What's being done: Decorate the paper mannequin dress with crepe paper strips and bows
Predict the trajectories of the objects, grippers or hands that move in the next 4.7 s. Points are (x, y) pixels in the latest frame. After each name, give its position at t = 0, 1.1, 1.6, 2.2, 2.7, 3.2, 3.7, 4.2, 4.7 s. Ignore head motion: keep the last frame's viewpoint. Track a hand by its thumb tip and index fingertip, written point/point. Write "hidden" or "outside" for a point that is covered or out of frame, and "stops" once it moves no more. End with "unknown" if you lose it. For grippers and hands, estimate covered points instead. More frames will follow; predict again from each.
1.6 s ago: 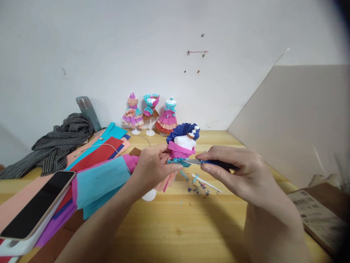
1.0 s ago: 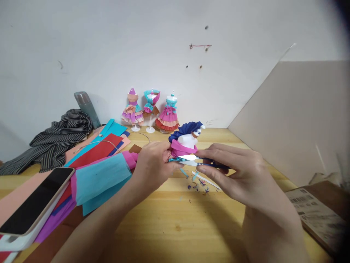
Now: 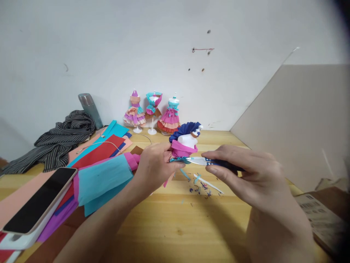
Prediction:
mannequin in paper dress with navy collar: (180, 154) (175, 152) (182, 155) (185, 156) (186, 157) (178, 152) (162, 140) (160, 141) (158, 139)
blue-handled thread snips: (210, 162) (201, 162) (205, 170) (203, 172) (203, 172) (219, 163) (206, 155) (189, 153) (175, 152)
left hand: (183, 163)/(177, 157) (186, 158)/(177, 151) (177, 162)/(170, 166) (174, 162)/(177, 162) (174, 161)/(178, 160) (180, 155)/(171, 155) (169, 144)/(162, 135) (165, 144)/(160, 133) (162, 143)/(158, 134)
right hand: (208, 166)/(201, 160) (197, 166)/(195, 161) (206, 172)/(197, 164) (209, 176)/(196, 165) (207, 173)/(196, 165) (217, 165)/(211, 156) (204, 157)/(198, 150) (187, 155)/(182, 150) (170, 155)/(167, 149)

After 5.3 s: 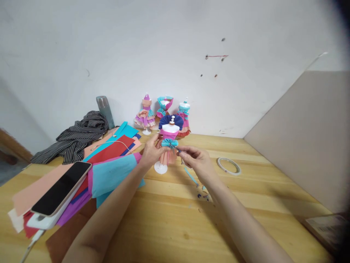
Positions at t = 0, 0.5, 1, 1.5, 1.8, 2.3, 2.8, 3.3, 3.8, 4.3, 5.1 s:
blue-handled thread snips: (180, 152) (188, 152) (190, 147) (195, 144) (187, 136) (186, 134) (185, 134) (184, 133) (184, 132) (187, 131) (186, 136)
left hand: (170, 147)/(166, 138) (158, 140)/(158, 133) (174, 150)/(177, 134) (169, 139)/(172, 133) (162, 134)/(165, 132) (161, 132)/(162, 135) (158, 135)/(164, 132) (163, 133)/(165, 133) (162, 130)/(164, 133) (159, 131)/(162, 134) (159, 134)/(159, 136)
right hand: (179, 153)/(177, 150) (184, 154)/(181, 144) (184, 150)/(181, 137) (184, 148)/(184, 136) (179, 138)/(177, 135) (181, 135)/(176, 134) (181, 135)/(176, 135) (178, 134)/(174, 134) (178, 134)/(179, 136) (182, 132)/(179, 134) (179, 136)/(179, 139)

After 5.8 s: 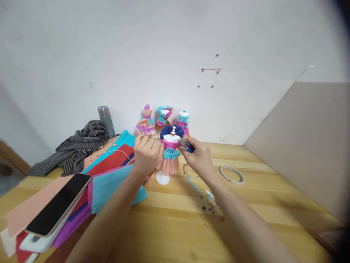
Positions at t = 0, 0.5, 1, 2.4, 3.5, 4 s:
blue-handled thread snips: (188, 145) (187, 146) (194, 159) (165, 214) (169, 199) (186, 194)
left hand: (161, 142)/(160, 148) (160, 145)/(160, 148) (182, 163)/(184, 172) (165, 211)/(160, 218) (174, 200)/(170, 198) (183, 193)/(190, 193)
right hand: (180, 146)/(183, 150) (180, 147)/(183, 150) (188, 162)/(187, 157) (231, 208)/(248, 235) (189, 191)/(181, 186) (188, 185)/(180, 188)

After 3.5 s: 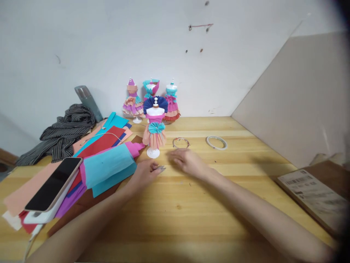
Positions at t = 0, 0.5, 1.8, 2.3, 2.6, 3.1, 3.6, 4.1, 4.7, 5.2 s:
blue-handled thread snips: (159, 169) (171, 162) (152, 174) (138, 168) (141, 170) (141, 169) (144, 168) (149, 172) stops
light blue crepe paper sheet: (109, 168) (109, 168) hidden (116, 174) (120, 175) (116, 178) (101, 169) (117, 175) (92, 168) (110, 161)
pink crepe paper sheet: (134, 149) (134, 149) hidden (122, 202) (121, 201) (118, 204) (120, 184) (109, 166) (109, 166) (111, 171)
left hand: (162, 169)/(159, 168) (167, 161)/(175, 161) unknown
right hand: (176, 160)/(169, 158) (172, 154)/(166, 158) (137, 178)/(139, 176) (123, 164)/(133, 168) (127, 172)/(138, 172) (128, 175)/(132, 176) (131, 172)/(134, 175) (138, 176)/(140, 180) (138, 178)/(142, 180) (139, 180)/(141, 181)

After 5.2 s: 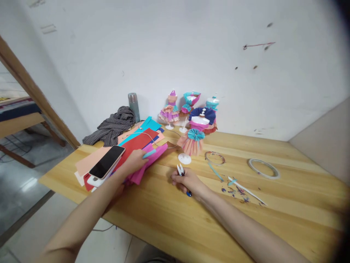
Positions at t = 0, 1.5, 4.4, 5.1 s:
blue-handled thread snips: (183, 176) (174, 176) (184, 155) (239, 168)
light blue crepe paper sheet: (148, 154) (137, 163) (146, 168) (146, 168)
pink crepe paper sheet: (147, 163) (164, 145) stops
red crepe paper strip: (137, 145) (137, 145) (131, 156) (177, 187)
left hand: (148, 159)/(146, 161) (153, 164)/(152, 160) (129, 128)/(152, 135) (198, 148)/(188, 142)
right hand: (171, 177)/(173, 180) (164, 177)/(164, 179) (166, 154)/(162, 156) (214, 160)/(206, 157)

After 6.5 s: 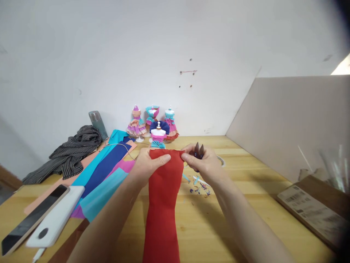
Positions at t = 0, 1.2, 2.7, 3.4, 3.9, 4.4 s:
left hand: (172, 157)/(171, 158) (168, 154)/(168, 156) (164, 156)/(171, 157) unknown
right hand: (180, 155)/(182, 156) (183, 150)/(181, 153) (178, 156)/(182, 158) (178, 157)/(177, 151) (184, 151)/(183, 146) (180, 150)/(185, 151)

